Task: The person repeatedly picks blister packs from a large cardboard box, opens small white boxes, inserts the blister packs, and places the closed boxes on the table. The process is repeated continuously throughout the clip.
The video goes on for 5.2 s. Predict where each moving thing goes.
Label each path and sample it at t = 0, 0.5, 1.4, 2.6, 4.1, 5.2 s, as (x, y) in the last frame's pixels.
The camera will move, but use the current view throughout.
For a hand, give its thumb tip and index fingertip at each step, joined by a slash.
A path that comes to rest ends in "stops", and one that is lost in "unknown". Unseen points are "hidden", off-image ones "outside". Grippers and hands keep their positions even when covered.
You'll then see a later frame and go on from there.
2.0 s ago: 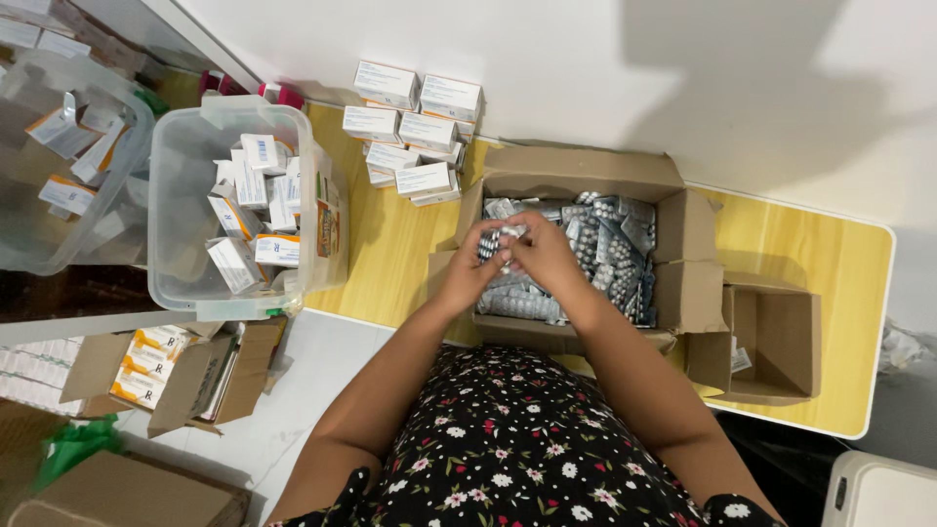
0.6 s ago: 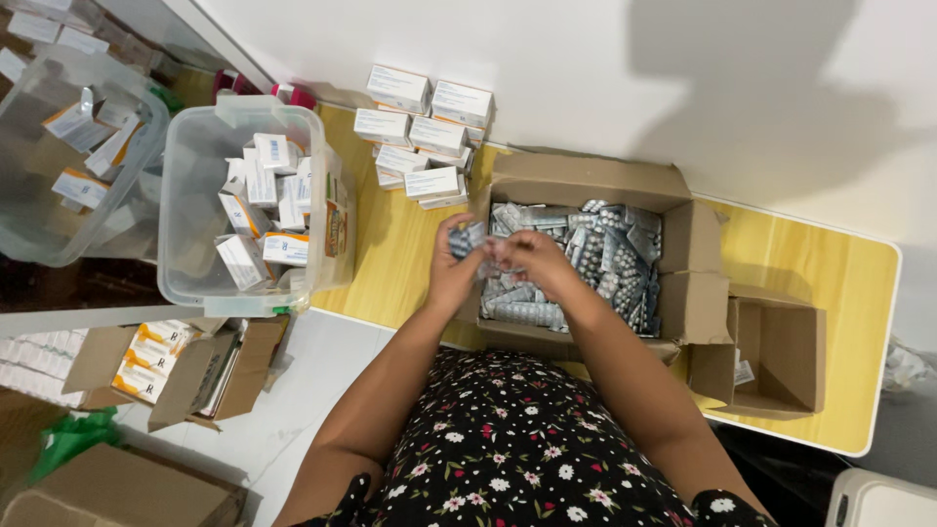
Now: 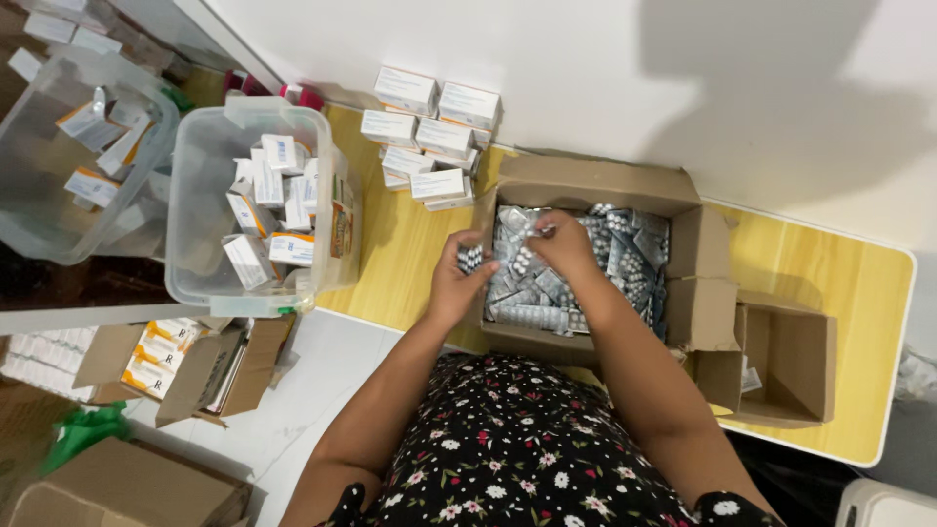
stack of silver blister packs: (470, 259) (481, 258) (488, 255) (546, 272) (560, 291) (565, 294)
left hand: (497, 263)/(479, 234) (503, 265)/(484, 223) (501, 248)/(494, 226) (553, 299)/(537, 241) (578, 298)/(571, 280) (582, 302)/(571, 285)
right hand: (523, 241)/(534, 230) (532, 242)/(521, 226) (511, 262)/(513, 249) (528, 326)/(598, 242) (769, 340)/(779, 345) (727, 366)/(743, 355)

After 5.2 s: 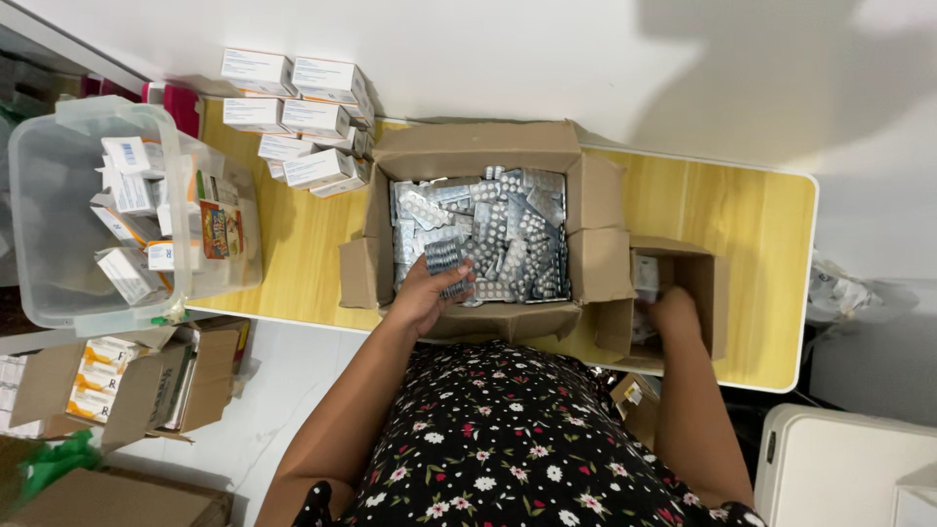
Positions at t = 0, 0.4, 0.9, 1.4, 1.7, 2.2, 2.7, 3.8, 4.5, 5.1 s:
stack of silver blister packs: (447, 263) (446, 264) (434, 266) (379, 278) (349, 275) (382, 226) (433, 230) (435, 212) (427, 229) (444, 203)
folded white paper leaflet: hidden (687, 291) (470, 265) (399, 287) (367, 291) (401, 240) (451, 247) (460, 236) (451, 258) (453, 227)
white and orange medicine box: (162, 256) (162, 256) (162, 256) (162, 256) (162, 256) (129, 235) (84, 205) (392, 230) (383, 225) (374, 233)
left hand: (462, 269)/(454, 253) (462, 269)/(456, 252) (448, 279)/(461, 256) (383, 300)/(407, 277) (346, 306)/(375, 261) (211, 237)/(196, 225) (106, 236)/(63, 193) (390, 234)/(380, 201) (398, 236)/(377, 204) (396, 233)/(352, 214)
right hand: (642, 305)/(657, 291) (691, 284)/(693, 266) (480, 254)/(478, 244) (397, 280)/(390, 248) (356, 290)/(345, 256) (391, 242)/(393, 209) (443, 240)/(447, 215) (456, 227)/(439, 185) (440, 250)/(437, 203) (448, 218)/(462, 192)

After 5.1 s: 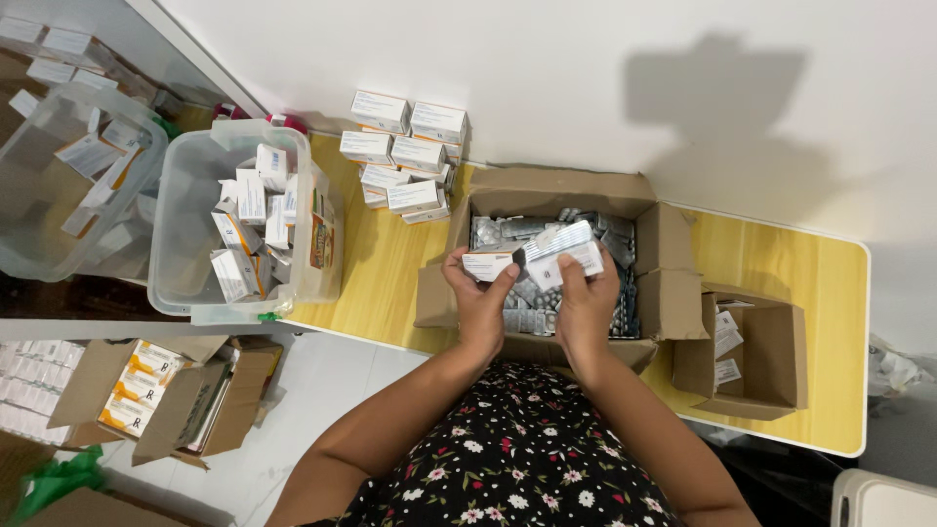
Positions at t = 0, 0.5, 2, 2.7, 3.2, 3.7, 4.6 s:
stack of silver blister packs: (559, 244) (575, 229) (585, 248) (567, 245) (571, 260) (553, 315) (537, 278)
folded white paper leaflet: (565, 266) (566, 253) (575, 271) (545, 266) (545, 279) (524, 303) hidden
white and orange medicine box: (489, 265) (508, 263) (523, 267) (520, 272) (523, 263) (514, 267) (521, 273)
left hand: (511, 267)/(467, 246) (520, 270)/(486, 259) (538, 292)/(517, 249) (523, 285)/(526, 247) (529, 290)/(528, 243) (521, 293)/(511, 244) (518, 299)/(522, 247)
right hand: (563, 258)/(575, 237) (565, 240)/(580, 221) (556, 266)/(585, 229) (542, 272)/(578, 240) (532, 276)/(586, 241) (514, 330)/(556, 321) (563, 281)/(562, 266)

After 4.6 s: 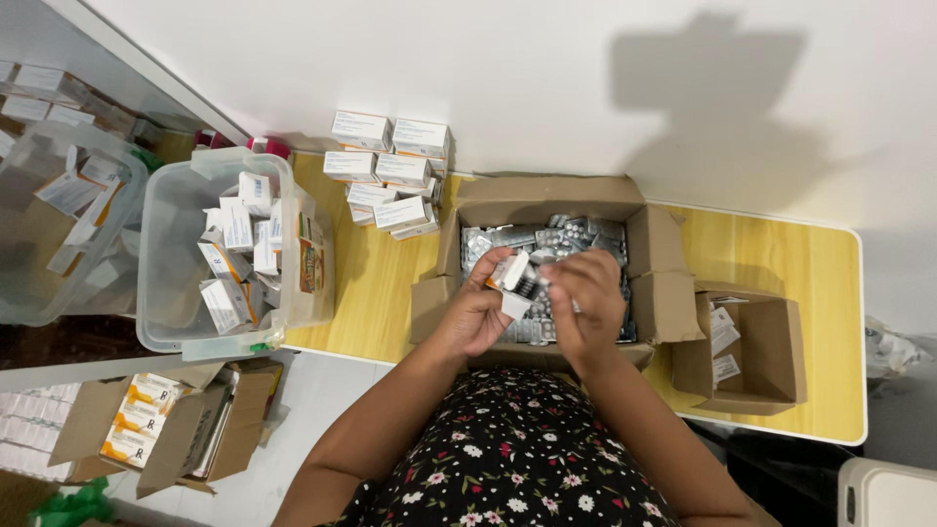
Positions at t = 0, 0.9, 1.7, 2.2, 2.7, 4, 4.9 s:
stack of silver blister packs: (526, 283) hidden hidden hidden (539, 267) hidden hidden
white and orange medicine box: (509, 278) (516, 269) (510, 274) (510, 273) (536, 280) (519, 303) (495, 288)
left hand: (507, 304)/(509, 252) (508, 298)/(510, 248) (492, 263)/(502, 250) (493, 265)/(508, 254) (511, 268)/(541, 269) (511, 275)/(534, 288) (504, 297)/(494, 266)
right hand: (547, 286)/(545, 271) (534, 293)/(540, 288) (531, 297)/(524, 279) (519, 313)/(531, 263) (535, 286)/(562, 237) (533, 293)/(531, 282) (507, 296)/(505, 271)

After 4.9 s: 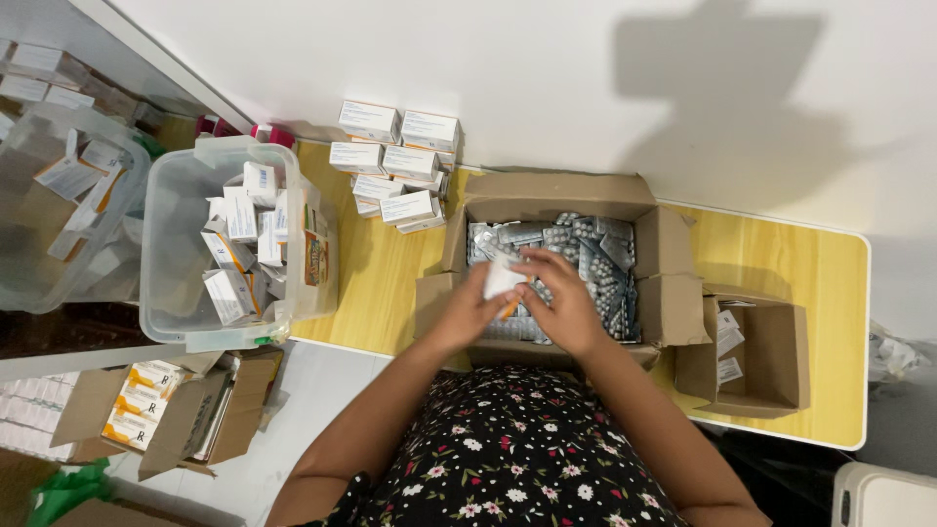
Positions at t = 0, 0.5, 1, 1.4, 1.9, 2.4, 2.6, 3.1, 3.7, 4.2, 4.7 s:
white and orange medicine box: (504, 283) (369, 176) (382, 179) stops
stack of silver blister packs: hidden hidden hidden hidden hidden (527, 259) (540, 265) (529, 267) (502, 279) (488, 279) (491, 276)
left hand: (513, 292)/(504, 260) (360, 192)/(363, 157) (379, 192)/(366, 154) (498, 268)/(511, 242) (522, 297)/(529, 275) (531, 259)/(525, 253) (536, 262)/(536, 255) (516, 263)/(526, 254) (504, 281)/(509, 268) (496, 283)/(495, 261) (502, 273)/(493, 255)
right hand: (517, 292)/(516, 266) (535, 315)/(535, 287) (547, 323)/(548, 296) (574, 322)/(576, 294) (603, 337)/(607, 309) (594, 304)/(594, 278) (555, 287)/(558, 264) (541, 277)/(546, 266) (538, 301)/(521, 279) (527, 278)/(531, 252) (532, 272)/(531, 261)

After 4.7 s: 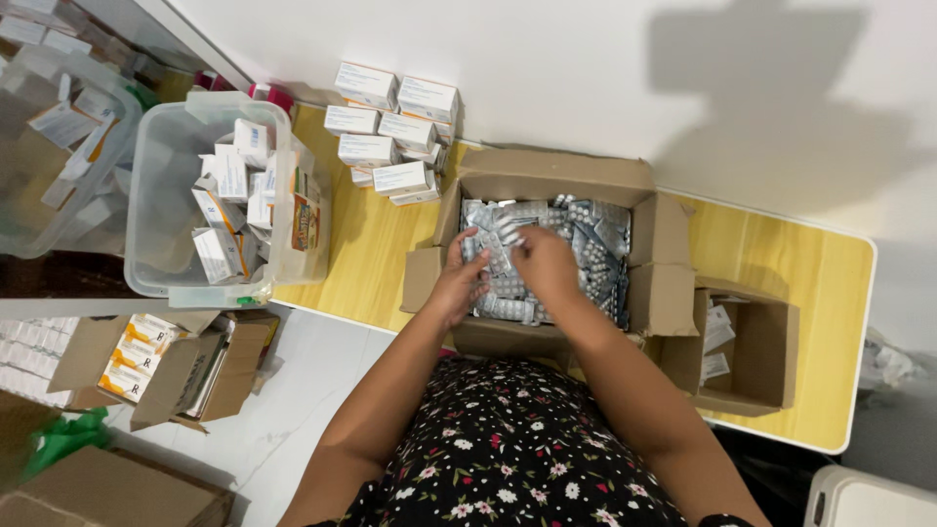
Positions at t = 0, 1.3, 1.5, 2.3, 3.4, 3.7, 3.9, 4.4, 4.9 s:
left hand: (487, 254)/(479, 235) (476, 256)/(471, 238) (472, 265)/(472, 242) (470, 248)/(465, 224) (502, 262)/(498, 229) (485, 261)/(478, 228) (484, 257)/(484, 232) (481, 267)/(472, 221) (488, 260)/(481, 230)
right hand: (517, 255)/(517, 243) (488, 245)/(481, 241) (500, 249)/(508, 235) (482, 274)/(478, 258) (510, 254)/(513, 241) (524, 244)/(522, 224) (512, 256)/(509, 229) (512, 285)/(506, 264) (506, 252)/(508, 250)

